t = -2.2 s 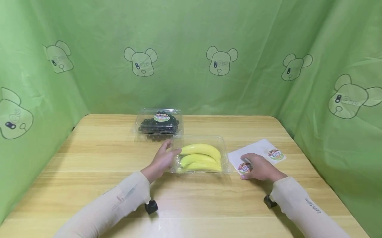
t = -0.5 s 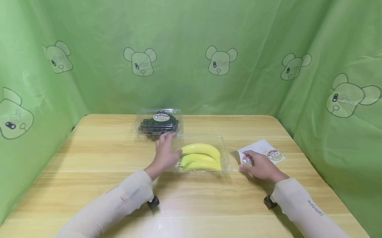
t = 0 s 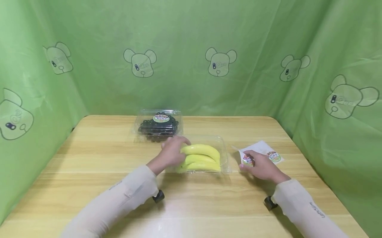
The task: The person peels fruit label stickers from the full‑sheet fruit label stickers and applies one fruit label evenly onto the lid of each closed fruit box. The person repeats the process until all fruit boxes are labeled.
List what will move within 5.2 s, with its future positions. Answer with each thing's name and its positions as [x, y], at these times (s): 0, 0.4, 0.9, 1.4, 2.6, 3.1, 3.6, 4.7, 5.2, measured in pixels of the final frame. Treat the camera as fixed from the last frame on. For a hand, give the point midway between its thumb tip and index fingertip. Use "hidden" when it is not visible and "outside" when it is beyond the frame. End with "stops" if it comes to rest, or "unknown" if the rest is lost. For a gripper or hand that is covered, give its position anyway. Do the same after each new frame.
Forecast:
left hand: [196, 150] [216, 157] [244, 160] [258, 154] [261, 155] [257, 152] [259, 151] stops
right hand: [250, 158] [250, 158] [251, 156] [253, 157] [257, 157] [259, 158] [259, 161] stops

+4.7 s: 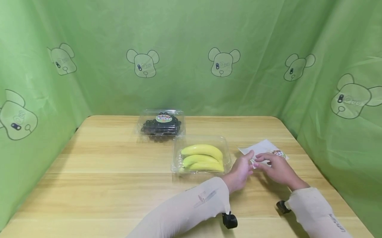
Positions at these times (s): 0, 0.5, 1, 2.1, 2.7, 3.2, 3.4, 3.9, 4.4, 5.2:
oval fruit label sticker: [254, 163] [255, 163] [256, 163] [257, 163] [259, 162] [260, 160] [260, 160] [263, 159] [265, 157] [266, 154]
right hand: [262, 163] [263, 162] [264, 161] [265, 160] [267, 158] [269, 156] [270, 155] [272, 153] [274, 151] [276, 148]

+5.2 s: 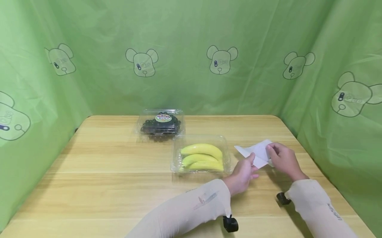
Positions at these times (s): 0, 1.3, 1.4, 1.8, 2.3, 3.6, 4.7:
oval fruit label sticker: [266, 153] [263, 152] [263, 152] [262, 153] [259, 151] [257, 150] [253, 147]
left hand: [266, 155] [266, 157] [266, 157] [266, 156] [265, 155] [263, 145] [258, 147]
right hand: [275, 147] [277, 148] [277, 148] [276, 149] [273, 149] [273, 145] [268, 142]

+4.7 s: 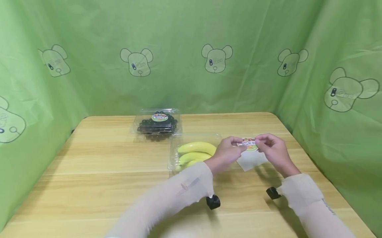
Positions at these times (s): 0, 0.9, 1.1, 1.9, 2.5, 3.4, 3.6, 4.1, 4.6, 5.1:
oval fruit label sticker: [249, 144] [233, 140] [230, 140] [214, 141] [205, 144] [200, 144] stops
left hand: [253, 144] [236, 141] [232, 141] [216, 140] [208, 142] [205, 143] stops
right hand: [263, 139] [248, 136] [245, 135] [230, 137] [221, 140] [217, 142] [217, 142] [216, 144] stops

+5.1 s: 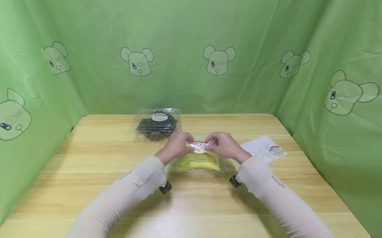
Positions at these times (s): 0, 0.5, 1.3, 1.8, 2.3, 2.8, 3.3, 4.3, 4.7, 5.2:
right hand: [214, 146] [214, 147] [215, 146] [215, 144] [214, 145] [214, 145] [217, 139] [238, 137] [237, 143] [236, 146]

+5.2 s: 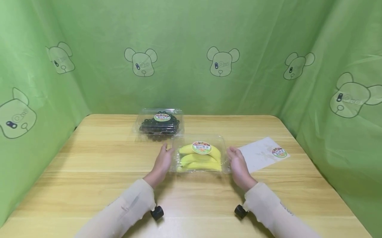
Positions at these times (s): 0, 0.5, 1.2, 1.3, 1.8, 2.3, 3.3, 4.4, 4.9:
clear plastic box of bananas: [200, 156] [200, 156] [200, 156] [200, 157] [201, 155] [204, 151] [213, 141] [215, 131] [216, 127]
oval fruit label sticker: [202, 147] [201, 148] [202, 148] [202, 148] [203, 147] [205, 142] [215, 132] [216, 121] [218, 118]

